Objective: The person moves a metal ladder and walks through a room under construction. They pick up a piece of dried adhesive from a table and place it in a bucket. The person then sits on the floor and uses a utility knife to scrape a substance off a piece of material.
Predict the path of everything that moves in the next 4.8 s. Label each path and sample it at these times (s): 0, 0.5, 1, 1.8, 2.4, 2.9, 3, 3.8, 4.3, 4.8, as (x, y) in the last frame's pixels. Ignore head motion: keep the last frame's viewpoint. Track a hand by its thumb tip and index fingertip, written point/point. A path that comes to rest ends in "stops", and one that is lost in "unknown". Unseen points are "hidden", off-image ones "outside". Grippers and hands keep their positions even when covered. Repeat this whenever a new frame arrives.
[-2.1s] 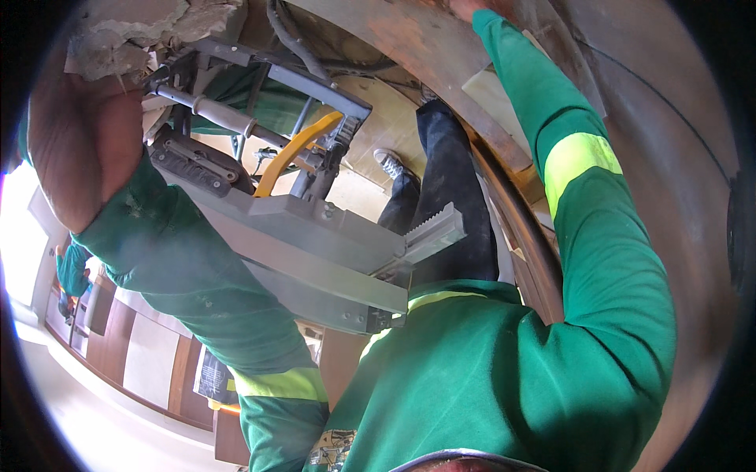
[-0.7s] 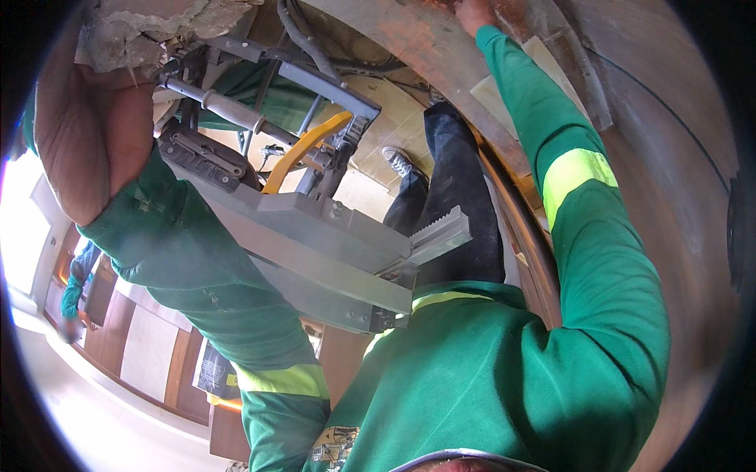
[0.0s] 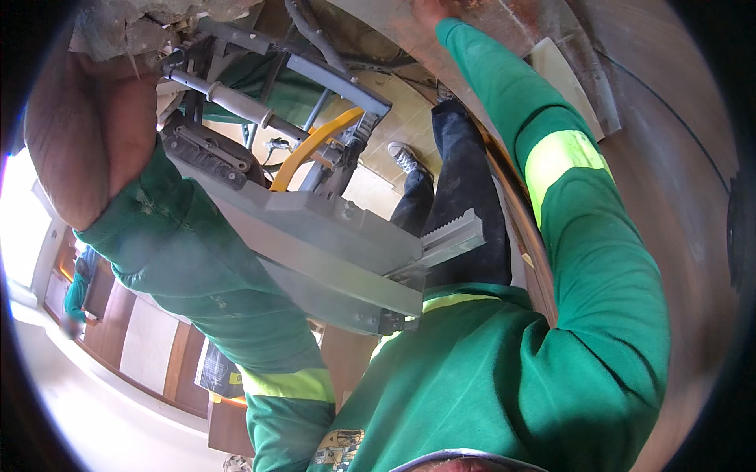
plaster-caked scrap board: (142, 21) hidden hidden hidden (319, 463) (295, 410) (291, 397) (250, 369) (229, 362) (191, 336)
right hand: outside outside (425, 7)/(426, 3) (500, 60)/(497, 55) (488, 124)/(482, 117) (462, 198)/(459, 193) (461, 197)/(459, 193) (426, 203)/(427, 201) (381, 262)/(384, 260) (356, 255)/(355, 254)

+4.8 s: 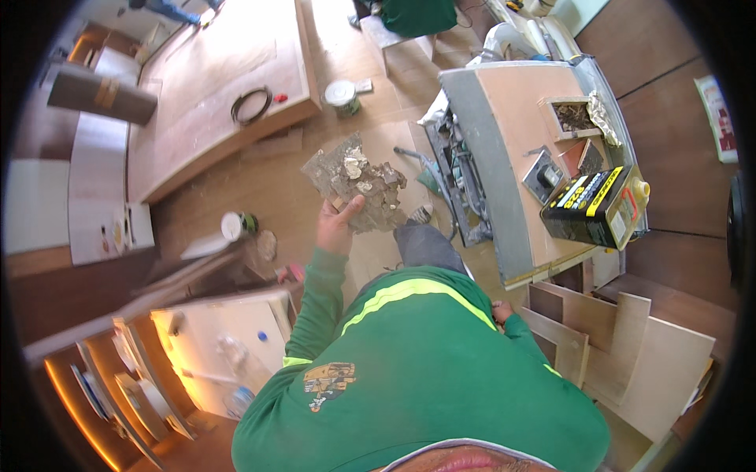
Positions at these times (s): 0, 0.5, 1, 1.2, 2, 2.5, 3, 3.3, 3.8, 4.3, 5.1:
plaster-caked scrap board: (357, 183) (392, 33) (497, 19) (529, 37) (534, 79) (522, 70) (518, 61) (518, 61) (518, 61) (518, 61) hidden
left hand: (359, 196)/(352, 179) (396, 42)/(391, 32) (500, 20)/(500, 17) (522, 43)/(521, 37) (520, 70)/(524, 63) (518, 69)/(527, 70) (490, 41)/(497, 36) (416, 46)/(424, 41) (363, 60)/(366, 60) (414, 71)/(415, 78) (442, 40)/(441, 41)
right hand: (487, 309)/(486, 308) (464, 290)/(463, 291) (399, 276)/(402, 275) (368, 261)/(372, 261) (321, 202)/(322, 206) (320, 194)/(320, 199) (469, 61)/(471, 66) (522, 31)/(528, 37) (515, 40)/(517, 42) (412, 83)/(411, 81) (406, 78)/(406, 83)

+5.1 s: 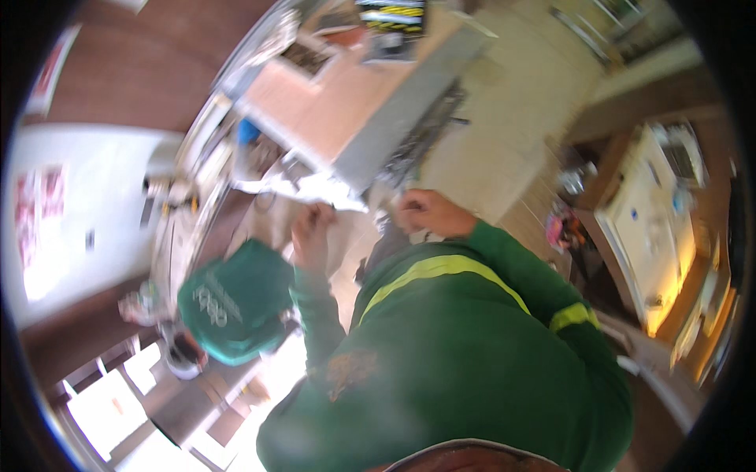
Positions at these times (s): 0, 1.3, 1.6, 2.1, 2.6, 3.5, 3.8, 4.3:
blue bottle cap: hidden hidden (635, 210) (635, 210) (635, 210) (635, 210) (635, 210) (659, 235)
left hand: (323, 215)/(324, 215) (373, 132)/(369, 114) (388, 138)/(382, 111) (389, 122)/(369, 103) (607, 156)/(613, 147) (490, 26)/(486, 18) (488, 28)/(472, 20) (487, 26)/(471, 18)
right hand: (400, 217)/(401, 216) (471, 282)/(473, 281) (481, 296)/(482, 294) (509, 286)/(507, 290) (513, 259)/(512, 263) (562, 169)/(560, 174) (638, 194)/(643, 203) (658, 227)/(661, 232)

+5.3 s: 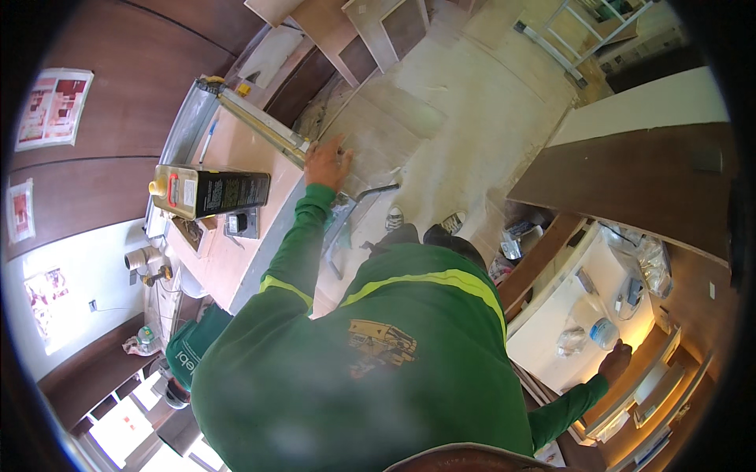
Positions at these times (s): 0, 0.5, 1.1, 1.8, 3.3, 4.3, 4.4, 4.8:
clear plastic bottle: (599, 329) (600, 331) (578, 257) (473, 105) (253, 32) (216, 88) (215, 99) (215, 112)
blue bottle cap: (600, 352) (615, 351) (608, 277) (484, 92) (246, 21) (205, 82) (204, 95) (200, 101)
left hand: (351, 152)/(343, 136) (351, 152)/(345, 133) (528, 239)/(558, 203) (482, 126)/(470, 85) (253, 85)/(229, 99) (238, 119)/(233, 129) (242, 123)/(237, 132) (248, 123)/(236, 133)
right hand: (622, 341)/(623, 344) (613, 344)/(617, 350) (601, 271)/(609, 272) (475, 97)/(485, 86) (245, 25)/(245, 19) (206, 87)/(202, 83) (204, 100)/(201, 94) (203, 115)/(197, 113)

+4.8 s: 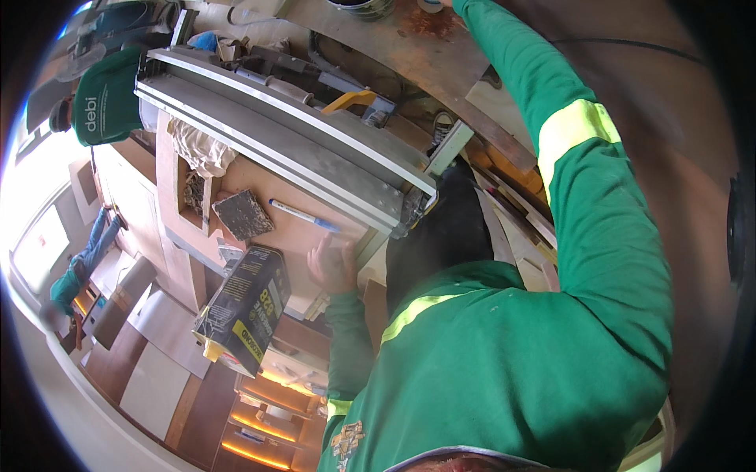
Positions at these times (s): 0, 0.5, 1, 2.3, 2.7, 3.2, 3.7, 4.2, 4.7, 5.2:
clear plastic bottle: (431, 4) outside outside stops
small dark green bucket: (360, 6) (360, 6) outside hidden hidden outside stops
glossy cream laminate sheet: (499, 109) (499, 109) (499, 109) (526, 107) (517, 102) (497, 96) (476, 84) (477, 81) (474, 82) (473, 88)
left hand: (347, 240)/(328, 235) (346, 243)/(328, 234) (353, 250)/(330, 242) (346, 259)/(322, 256) (332, 263)/(308, 259) (318, 270)/(299, 267) (338, 251)/(309, 247) (339, 250)/(314, 246) (326, 259)/(305, 254) (338, 252)/(318, 244)
right hand: outside outside outside/(370, 0) (551, 125)/(567, 134) (547, 109)/(556, 122) (522, 105)/(547, 123) (499, 99)/(521, 112) (501, 86)/(527, 78) (502, 89)/(528, 88) (491, 133)/(488, 141)

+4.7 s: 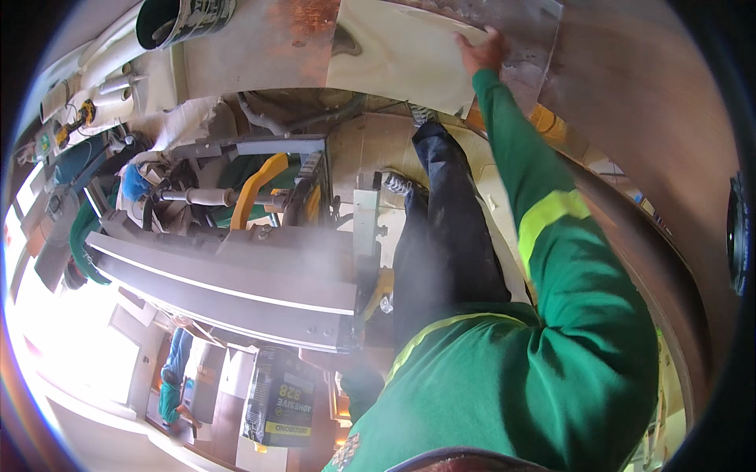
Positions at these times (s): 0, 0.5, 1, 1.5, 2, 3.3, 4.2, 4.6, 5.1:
glossy cream laminate sheet: (404, 54) (410, 60) (396, 78) (377, 78) (322, 68) (274, 87) hidden hidden hidden
left hand: (330, 327)/(308, 330) (332, 326)/(311, 322) (332, 322)/(301, 323) (325, 333)/(309, 313) (325, 331)/(324, 321) (324, 319)/(315, 319) (385, 364)/(373, 353) (349, 332)/(347, 324) (334, 355)/(334, 332)
right hand: (452, 37)/(482, 21) (466, 95)/(469, 102) (442, 109)/(445, 102) (433, 101)/(437, 89) (384, 80)/(389, 68) (431, 153)/(441, 172) (495, 222)/(495, 218) (460, 238)/(444, 201) (358, 115)/(351, 114)

